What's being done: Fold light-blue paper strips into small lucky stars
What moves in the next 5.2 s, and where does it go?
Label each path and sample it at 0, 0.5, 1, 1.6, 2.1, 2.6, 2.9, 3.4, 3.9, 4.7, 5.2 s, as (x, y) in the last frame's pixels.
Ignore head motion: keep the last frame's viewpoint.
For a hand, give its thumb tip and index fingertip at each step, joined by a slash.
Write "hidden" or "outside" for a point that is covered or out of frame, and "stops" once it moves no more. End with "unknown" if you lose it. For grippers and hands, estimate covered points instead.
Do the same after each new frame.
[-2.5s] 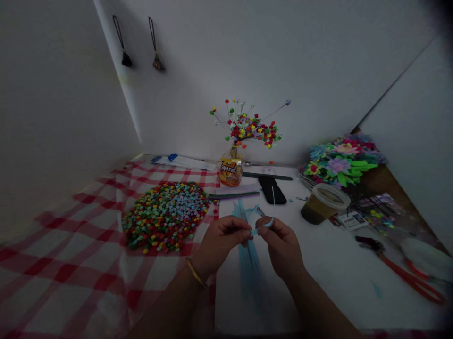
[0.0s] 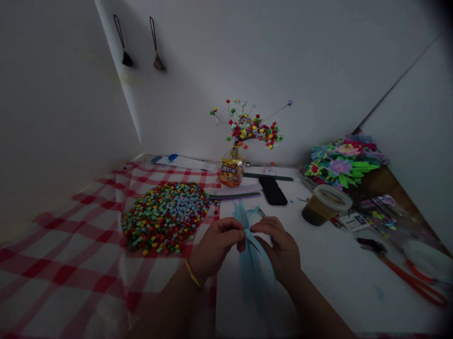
light-blue paper strip: (251, 236) (254, 240) (243, 234) (265, 225) (264, 232) (264, 231) (265, 230) (265, 233) (264, 238) (260, 245) (251, 223)
left hand: (247, 233)/(245, 236) (251, 234)/(248, 236) (253, 230)/(249, 230) (256, 237)/(254, 234) (258, 240)/(253, 239) (257, 236)/(255, 231) (255, 235)/(253, 233) (252, 235)/(249, 232) (251, 229)/(251, 234) (249, 232)/(249, 235) (255, 234)/(250, 229)
right hand: (255, 234)/(249, 231) (254, 234)/(254, 237) (251, 232)/(252, 232) (259, 229)/(260, 233) (255, 235)/(257, 237) (256, 231)/(260, 233) (257, 232)/(260, 233) (256, 234)/(256, 237) (257, 234)/(252, 234) (254, 235)/(253, 235) (255, 228)/(256, 233)

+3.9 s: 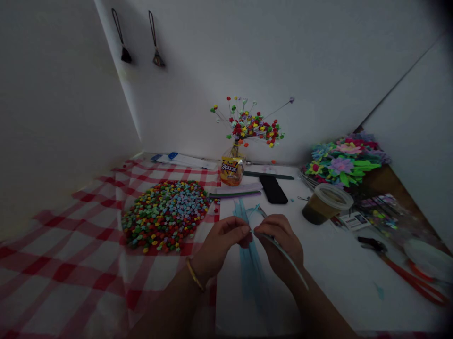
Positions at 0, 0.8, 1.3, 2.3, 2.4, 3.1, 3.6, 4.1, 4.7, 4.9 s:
light-blue paper strip: (265, 236) (261, 244) (251, 222) (264, 225) (264, 225) (264, 227) (260, 225) (263, 233) (259, 242) (258, 242)
left hand: (252, 228)/(251, 233) (250, 231)/(249, 234) (256, 233)/(251, 228) (253, 237)/(254, 234) (254, 238)/(254, 235) (258, 240)/(255, 231) (253, 233)/(252, 231) (255, 234)/(254, 235) (247, 234)/(247, 236) (250, 233)/(249, 238)
right hand: (258, 232)/(253, 232) (254, 233)/(253, 234) (256, 227)/(256, 232) (262, 226)/(263, 236) (262, 226)/(263, 236) (258, 228)/(259, 231) (257, 229)/(256, 232) (261, 230)/(257, 234) (257, 233)/(254, 232) (255, 234)/(255, 236)

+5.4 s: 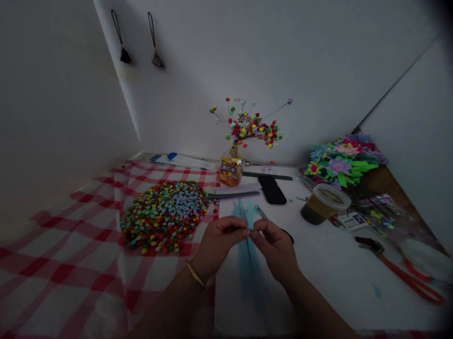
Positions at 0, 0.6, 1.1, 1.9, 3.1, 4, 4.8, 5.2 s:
light-blue paper strip: (251, 222) (261, 225) (259, 230) (259, 230) (255, 233) (250, 233) (253, 227) (257, 229)
left hand: (251, 232)/(247, 228) (251, 235)/(252, 230) (254, 237)/(253, 236) (254, 234)/(253, 229) (252, 235)/(251, 232) (248, 232)/(246, 234) (249, 231)/(250, 230) (253, 236)/(253, 231)

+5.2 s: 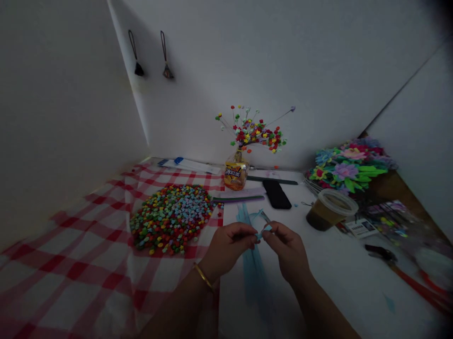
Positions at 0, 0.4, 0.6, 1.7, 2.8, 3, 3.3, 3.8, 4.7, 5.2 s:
right hand: (264, 232)/(265, 238) (263, 232)/(266, 239) (262, 234)/(263, 240) (259, 235)/(264, 239) (264, 230)/(264, 228) (257, 238)/(258, 231) (257, 235)/(257, 233) (260, 241)/(260, 247) (257, 241)/(256, 232) (264, 239)/(267, 236)

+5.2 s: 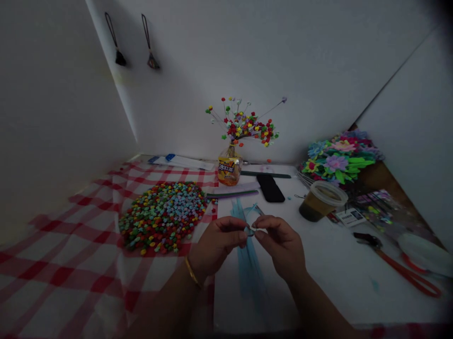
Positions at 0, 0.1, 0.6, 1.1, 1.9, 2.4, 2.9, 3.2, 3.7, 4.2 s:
right hand: (257, 232)/(260, 229) (257, 235)/(258, 234) (254, 241)/(250, 240) (255, 240)/(251, 241) (255, 240)/(252, 241) (254, 236)/(252, 236) (252, 236)/(255, 233) (252, 236)/(255, 233) stops

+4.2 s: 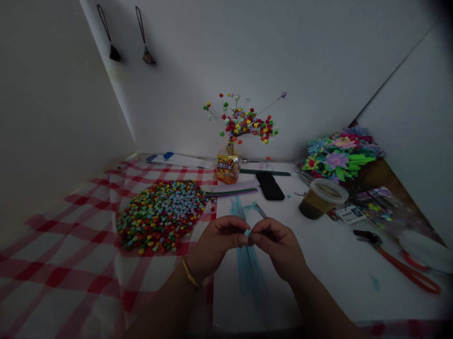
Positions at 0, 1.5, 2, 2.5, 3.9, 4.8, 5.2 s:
light-blue paper strip: (248, 233) (249, 234) (256, 240) (256, 235) (252, 234) stops
left hand: (250, 240)/(249, 230) (252, 245)/(250, 233) (255, 249)/(254, 241) (253, 247)/(255, 243) (250, 232)/(244, 233) (251, 234)/(248, 232) (251, 231)/(247, 230)
right hand: (252, 235)/(255, 235) (252, 236)/(256, 232) (260, 226)/(259, 236) (254, 238)/(256, 242) (250, 231)/(251, 237) (256, 226)/(261, 237) (257, 225)/(258, 234)

